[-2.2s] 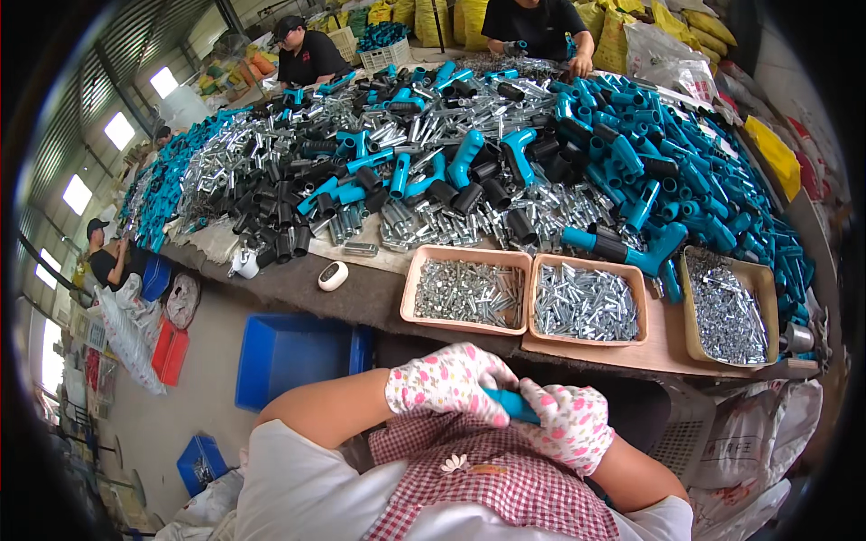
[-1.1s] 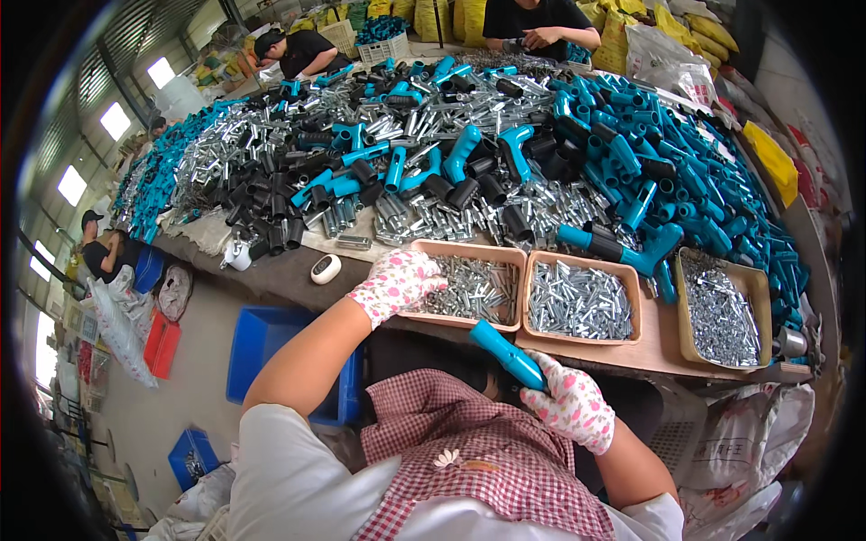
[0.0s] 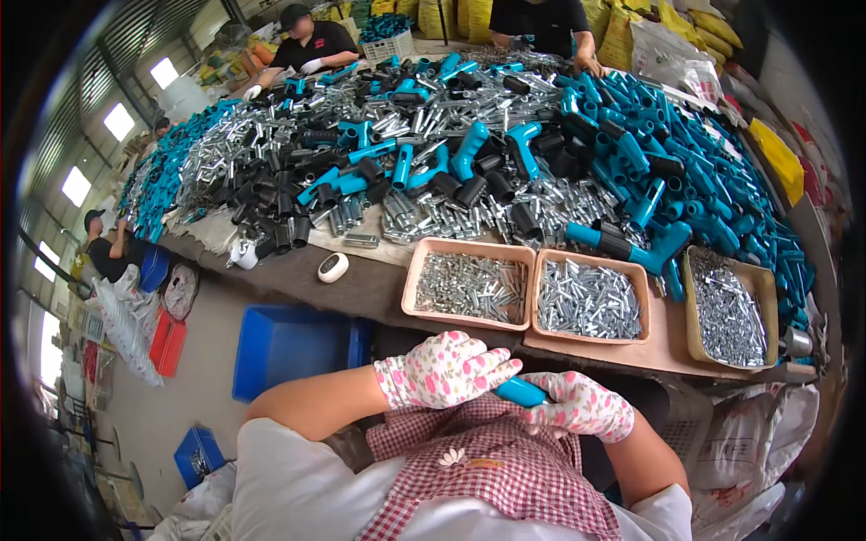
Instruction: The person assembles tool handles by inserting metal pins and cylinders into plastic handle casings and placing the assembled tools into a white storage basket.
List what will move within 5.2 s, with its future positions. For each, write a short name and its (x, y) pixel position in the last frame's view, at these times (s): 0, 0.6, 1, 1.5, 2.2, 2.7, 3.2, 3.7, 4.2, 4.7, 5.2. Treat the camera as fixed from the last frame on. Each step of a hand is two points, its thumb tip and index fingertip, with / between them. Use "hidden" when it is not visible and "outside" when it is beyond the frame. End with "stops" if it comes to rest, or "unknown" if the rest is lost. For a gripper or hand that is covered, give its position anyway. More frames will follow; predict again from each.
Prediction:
teal barrel casing with metal shaft: (520, 392) (531, 343) (533, 335) (529, 335) (525, 364) (519, 387) (555, 360) (583, 336) (521, 362) (488, 374) (484, 402)
black plastic grip sleeve: hidden hidden hidden hidden hidden hidden hidden (526, 232) (503, 323) (482, 322) (485, 358)
left hand: (488, 387)/(514, 362) (457, 284)/(438, 269) (468, 278)/(452, 277) (450, 268)/(455, 256) (501, 370)/(507, 353) (491, 403)/(506, 375) (538, 368)/(541, 333) (535, 227)/(515, 216) (504, 292)/(512, 279) (487, 348)/(501, 311) (491, 389)/(509, 355)
right hand: (527, 414)/(513, 401) (542, 389)/(540, 335) (553, 362)/(534, 329) (551, 356)/(527, 327) (542, 375)/(508, 345) (530, 412)/(522, 374) (563, 395)/(559, 336) (610, 364)/(578, 337) (551, 375)/(512, 346) (496, 372)/(464, 379) (489, 398)/(465, 387)

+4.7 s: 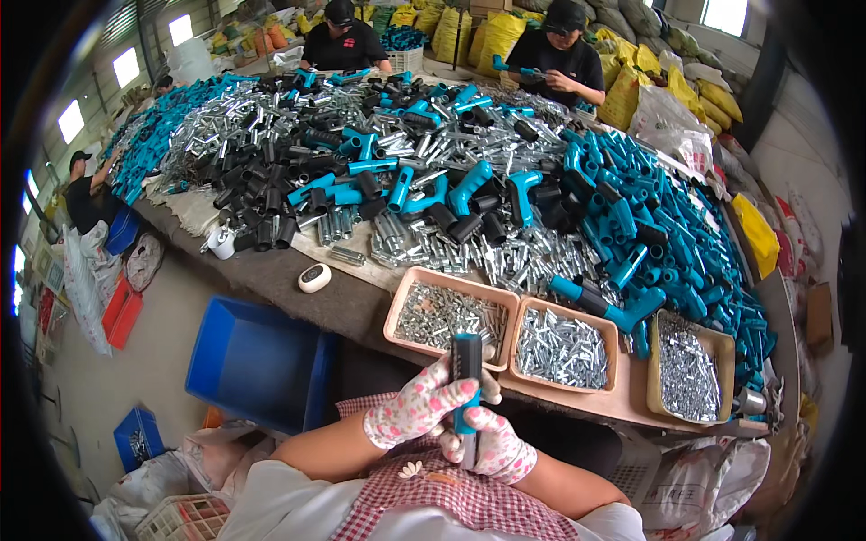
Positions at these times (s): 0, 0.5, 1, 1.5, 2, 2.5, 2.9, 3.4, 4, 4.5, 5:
teal barrel casing with metal shaft: (467, 410) (458, 436) (476, 443) (493, 394) (510, 338) (596, 318) (574, 313) (575, 313) (576, 312) (521, 342) (441, 360)
black plastic grip sleeve: (467, 360) (463, 394) (487, 407) (514, 417) (524, 305) (617, 283) (592, 277) (589, 275) (592, 273) (529, 303) (453, 325)
teal pistol-grip handle: (432, 197) (432, 197) (432, 197) (432, 197) (432, 197) (432, 197) (432, 197) (447, 201) (497, 265) stops
teal pistol-grip handle: (470, 185) (470, 185) (470, 185) (470, 185) (470, 185) (470, 185) (470, 185) (488, 192) (483, 218) (479, 242) (479, 242)
left hand: (473, 386)/(486, 352) (468, 425)/(485, 393) (476, 426)/(503, 426) (520, 445)/(523, 418) (542, 344)/(539, 320) (481, 170)/(472, 169) (384, 174)/(378, 174) (444, 194)/(438, 203) (531, 250)/(531, 204) (531, 357)/(541, 316) (446, 375)/(454, 352)
right hand: (475, 409)/(440, 412) (464, 432)/(438, 419) (519, 440)/(513, 416) (522, 425)/(512, 392) (479, 399)/(481, 350) (571, 346)/(566, 323) (554, 342)/(545, 320) (554, 340)/(547, 320) (558, 339)/(552, 318) (498, 385)/(485, 376) (525, 242)/(521, 220)

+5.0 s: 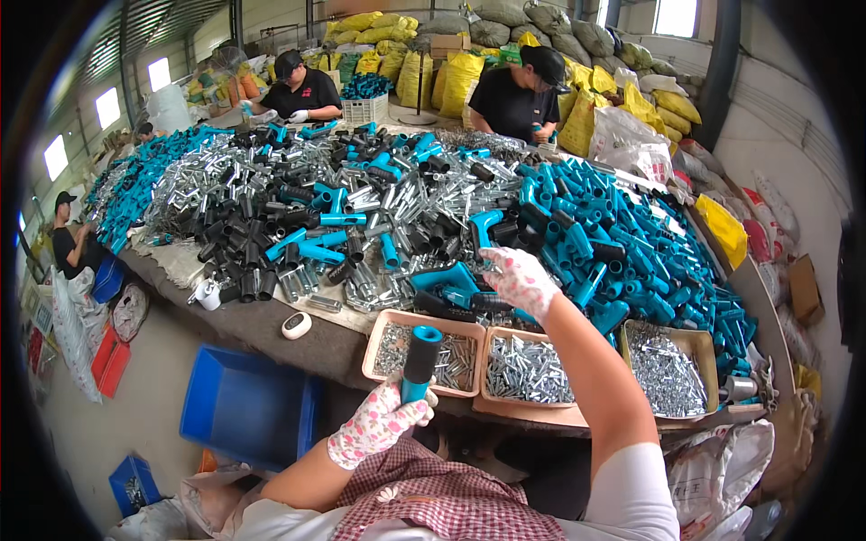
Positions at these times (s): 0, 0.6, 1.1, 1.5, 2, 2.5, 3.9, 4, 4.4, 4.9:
teal barrel casing with metal shaft: (414, 390) (420, 392) (417, 401) (413, 403) (408, 394) (441, 437) (445, 432) (441, 416) (439, 433) (430, 447)
black plastic grip sleeve: (422, 357) (438, 370) (445, 391) (441, 392) (439, 387) (474, 439) (471, 439) (479, 429) (480, 438) (467, 450)
teal pistol-grip handle: (461, 298) (461, 298) (461, 298) (461, 298) (539, 351) (534, 440) (523, 448) (532, 458) (553, 442) (545, 444)
metal spring: hidden (493, 277) (475, 377) hidden hidden hidden hidden hidden hidden hidden
left hand: (420, 402)/(426, 382) (443, 402)/(431, 377) (430, 413)/(421, 387) (424, 414)/(415, 385) (416, 407)/(414, 378) (442, 456)/(442, 443) (437, 447)/(451, 425) (441, 424)/(450, 400) (446, 441)/(448, 417) (441, 449)/(442, 425)
right hand: (484, 276)/(479, 256) (499, 280)/(498, 285) (469, 394)/(460, 361) (468, 316)/(472, 264) (548, 371)/(525, 348) (551, 445)/(523, 425) (529, 452)/(506, 438) (531, 448)/(505, 438) (586, 397)/(587, 346) (580, 386)/(553, 346)

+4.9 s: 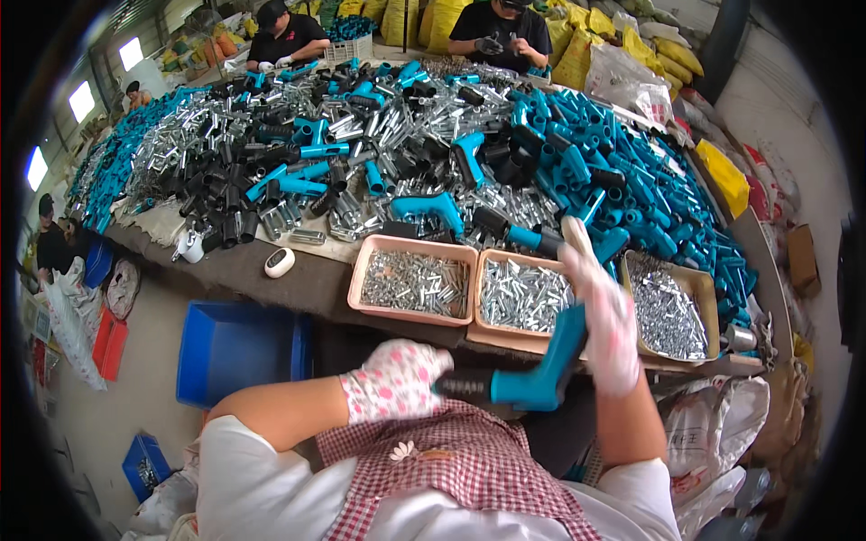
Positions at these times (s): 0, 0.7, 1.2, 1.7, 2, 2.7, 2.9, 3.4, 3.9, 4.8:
teal barrel casing with metal shaft: (425, 381) (393, 415) (303, 286) (333, 377) (344, 378) (407, 397) (420, 379) (421, 381) stops
black plastic grip sleeve: (464, 384) (438, 398) (341, 320) (319, 396) (322, 394) (354, 376) (362, 370) (364, 377) (364, 373) (368, 381)
teal pistol-grip handle: (547, 376) (517, 329) (376, 351) (322, 415) (312, 411) (358, 419) (326, 359) (336, 375) (335, 359) (342, 373)
silver metal cylinder: hidden hidden hidden (318, 235) (377, 292) (471, 381) (482, 375) (483, 376) (480, 383) (486, 388)
left hand: (436, 383)/(437, 357) (420, 426)/(437, 426) (265, 263)/(272, 236) (342, 353)/(374, 350) (375, 354)/(395, 353) (462, 406)/(456, 385) (461, 399)/(456, 362) (465, 394)/(454, 368) (461, 400)/(457, 365) (464, 405)/(458, 370)
right hand: (585, 308)/(554, 263) (486, 388)/(448, 360) (366, 372)/(366, 297) (349, 242)/(347, 237) (382, 293)/(372, 281) (487, 393)/(473, 370) (487, 385)/(497, 372) (493, 391)/(487, 358) (492, 389)/(495, 370) (501, 401)/(501, 386)

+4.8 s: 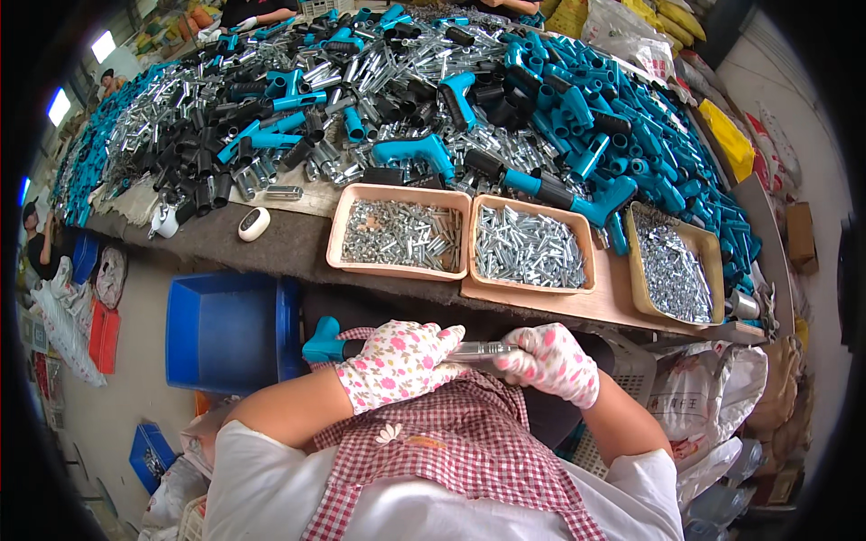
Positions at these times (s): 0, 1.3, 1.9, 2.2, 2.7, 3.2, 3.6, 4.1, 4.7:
teal barrel casing with metal shaft: (413, 352) (404, 351) (470, 368) (474, 365) hidden hidden hidden hidden hidden
teal pistol-grip handle: (323, 342) (312, 333) (509, 378) (512, 382) hidden hidden hidden hidden hidden
left hand: (460, 371)/(452, 331) (449, 368)/(442, 329) (482, 349)/(487, 360) (498, 361)/(503, 371) (485, 333)/(488, 348) (464, 362)/(457, 360) (460, 383)/(449, 377) (499, 362)/(492, 357) (490, 367)/(499, 364)
right hand: (501, 366)/(499, 348) (491, 366)/(482, 367) (506, 381)/(497, 373) (508, 384)/(503, 380) (472, 343)/(469, 333) (449, 330)/(451, 322) (447, 359)/(444, 345) (480, 366)/(470, 338) (482, 358)/(473, 347)

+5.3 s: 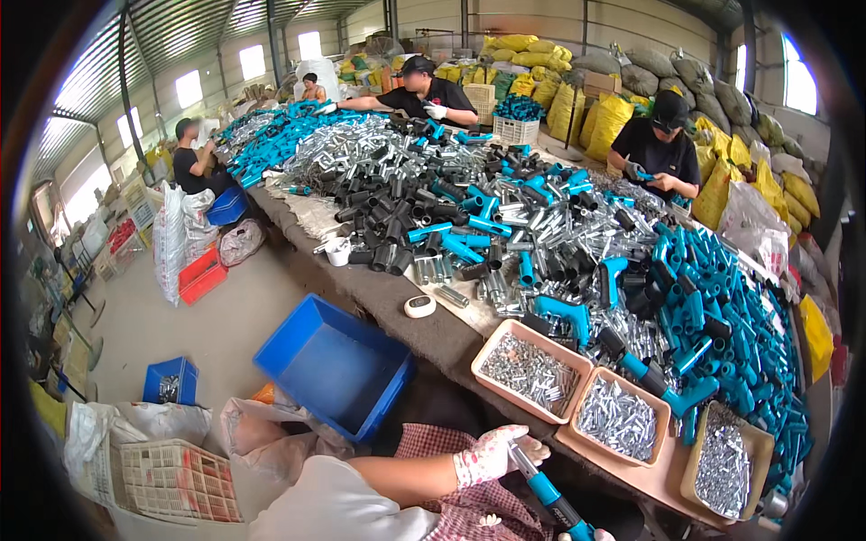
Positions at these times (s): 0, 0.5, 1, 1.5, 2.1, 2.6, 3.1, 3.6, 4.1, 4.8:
teal barrel casing with metal shaft: (544, 488) (634, 512) outside outside hidden hidden hidden hidden hidden hidden
black plastic grip sleeve: (564, 513) (660, 527) outside outside hidden hidden hidden hidden hidden hidden
teal pistol-grip handle: (583, 532) outside outside outside hidden hidden hidden hidden hidden hidden
silver metal cylinder: (521, 460) (603, 493) hidden hidden hidden hidden hidden hidden hidden hidden
teal pistol-grip tool with black sleeve: (663, 392) (663, 392) (663, 392) (663, 392) (663, 392) (663, 392) (663, 392) (663, 393) (587, 433) (596, 432)
left hand: (524, 435)/(534, 449) (604, 462)/(615, 487) (638, 473)/(660, 458) (621, 422)/(630, 409) (619, 442)/(633, 423) (623, 421)/(632, 401) (585, 397)/(597, 362) (616, 404)/(649, 369) (553, 430)/(584, 406) (560, 438)/(588, 394)
right hand: (596, 528)/(573, 519) outside/(660, 513) outside outside outside (623, 501)/(642, 484) (672, 415)/(675, 375) (667, 422)/(663, 405) (600, 461)/(624, 408) (721, 426)/(701, 363)

